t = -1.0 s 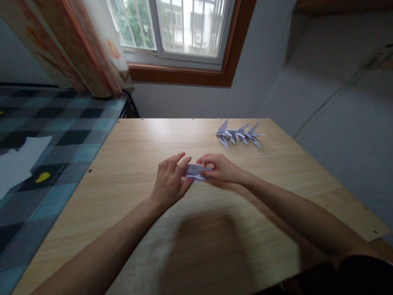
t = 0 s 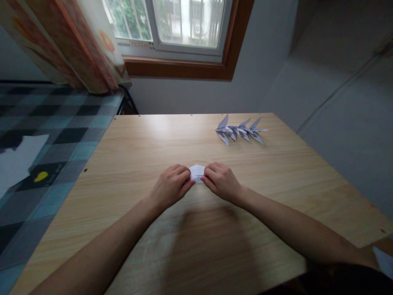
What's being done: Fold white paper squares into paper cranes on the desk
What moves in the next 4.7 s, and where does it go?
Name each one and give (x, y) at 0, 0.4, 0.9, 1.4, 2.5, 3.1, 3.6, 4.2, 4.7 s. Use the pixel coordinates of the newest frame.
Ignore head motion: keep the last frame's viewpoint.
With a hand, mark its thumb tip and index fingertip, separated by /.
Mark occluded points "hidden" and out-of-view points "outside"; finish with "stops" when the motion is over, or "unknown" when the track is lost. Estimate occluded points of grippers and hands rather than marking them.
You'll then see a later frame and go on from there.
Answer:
white folded paper crane: (197, 174) (197, 173) (202, 175) (200, 175) (200, 176) (199, 178) (189, 165) (186, 167) (185, 165)
left hand: (195, 180)/(188, 183) (192, 184)/(196, 182) (194, 187)/(196, 184) (194, 186)/(198, 181) (194, 185)/(198, 181) (192, 183)/(194, 182) (184, 167)/(172, 156) (187, 167)/(174, 164) (187, 169)/(173, 164)
right hand: (201, 177)/(205, 180) (204, 182)/(197, 182) (215, 181)/(208, 183) (201, 170)/(196, 166) (204, 173)/(209, 177) (202, 175)/(197, 171) (189, 166)/(191, 164) (185, 166)/(195, 161) (186, 165)/(194, 164)

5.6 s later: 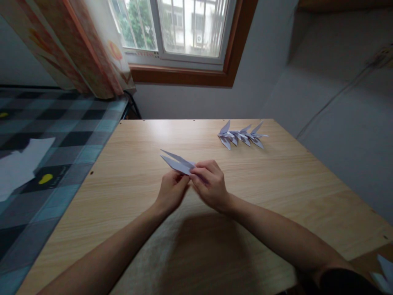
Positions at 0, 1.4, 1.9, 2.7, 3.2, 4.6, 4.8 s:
white folded paper crane: (185, 169) (183, 173) (187, 173) (190, 178) (192, 179) (188, 174) (187, 174)
left hand: (193, 176)/(194, 177) (194, 179)/(192, 176) (196, 175)/(193, 173) (186, 170)/(180, 169) (187, 178)/(186, 170) (187, 170)/(186, 173) (185, 167)/(184, 168)
right hand: (192, 174)/(189, 175) (191, 178)/(189, 179) (193, 171)/(194, 170) (198, 174)/(191, 171) (201, 176)/(195, 169) (191, 176)/(185, 171) (197, 170)/(188, 170)

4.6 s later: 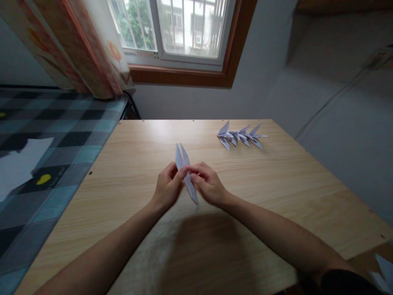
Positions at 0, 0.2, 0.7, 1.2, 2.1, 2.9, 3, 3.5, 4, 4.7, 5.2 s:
white folded paper crane: (187, 174) (186, 174) (188, 167) (191, 161) (192, 172) (189, 165) (191, 165) (194, 164) (189, 171) (192, 182) (190, 181)
left hand: (187, 170)/(186, 173) (184, 168)/(183, 168) (180, 170)/(186, 170) (190, 173)/(182, 173) (189, 172)/(185, 171) (198, 182)/(195, 175) (198, 182)/(194, 177) (192, 176)/(184, 169) (192, 176)/(188, 178) (195, 177)/(193, 182) (192, 174)/(191, 180)
right hand: (190, 176)/(184, 171) (197, 171)/(187, 171) (190, 176)/(189, 175) (191, 174)/(199, 166) (192, 171)/(197, 175) (189, 181)/(195, 176) (189, 181)/(195, 175) (194, 172)/(204, 165) (191, 179)/(197, 167) (199, 172)/(199, 166) (197, 174)/(198, 172)

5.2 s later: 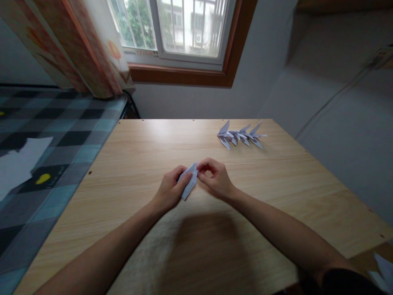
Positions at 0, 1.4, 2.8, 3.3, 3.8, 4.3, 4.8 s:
white folded paper crane: (190, 181) (195, 171) (192, 173) (194, 161) (194, 159) (217, 139) (221, 137)
left hand: (192, 173)/(191, 180) (194, 179)/(188, 186) (186, 174)/(180, 179) (175, 166)/(166, 161) (173, 164)/(164, 161) (174, 163)/(167, 161) (174, 163)/(167, 161)
right hand: (197, 173)/(197, 171) (199, 166)/(204, 171) (202, 164)/(205, 170) (214, 153)/(220, 153) (215, 153)/(220, 152) (223, 148)/(226, 143) (229, 143)/(236, 135)

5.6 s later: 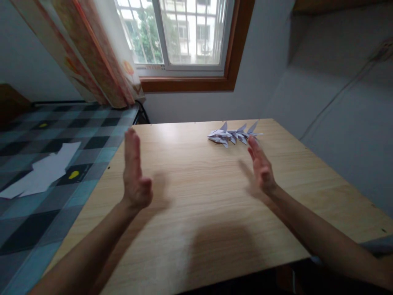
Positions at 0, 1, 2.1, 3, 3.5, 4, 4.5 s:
white folded paper crane: (219, 136) (219, 136) (217, 136) (193, 157) (193, 165) (192, 163) (195, 163)
left hand: (148, 180)/(144, 140) (196, 218)/(200, 181) (215, 148)/(214, 139) (195, 167)/(188, 161) (201, 175)/(196, 169) (197, 171)/(188, 165) (197, 173)/(190, 170)
right hand: (262, 170)/(248, 139) (222, 216)/(210, 181) (215, 196)/(214, 192) (199, 164)/(200, 162) (194, 178)/(198, 175) (196, 175)/(202, 172) (197, 173)/(204, 164)

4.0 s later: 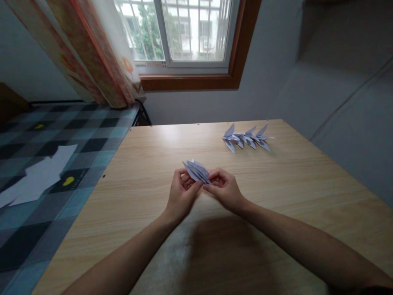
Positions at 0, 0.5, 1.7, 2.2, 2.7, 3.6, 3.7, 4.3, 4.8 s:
white folded paper crane: (198, 173) (201, 173) (205, 185) (206, 186) (202, 189) (209, 179) (209, 177) (205, 180) (202, 183)
left hand: (204, 182)/(193, 174) (204, 184)/(195, 180) (203, 184)/(202, 180) (190, 188)/(196, 180) (193, 182)/(196, 190) (211, 192)/(209, 181) (208, 188)/(204, 175) (214, 197)/(203, 187) (204, 183)/(197, 186)
right hand: (203, 187)/(209, 182) (203, 185)/(211, 173) (208, 182)/(210, 181) (210, 182)/(210, 184) (207, 185)/(207, 187) (212, 172)/(214, 170) (212, 172)/(215, 173) (203, 189)/(211, 185) (202, 192)/(203, 183)

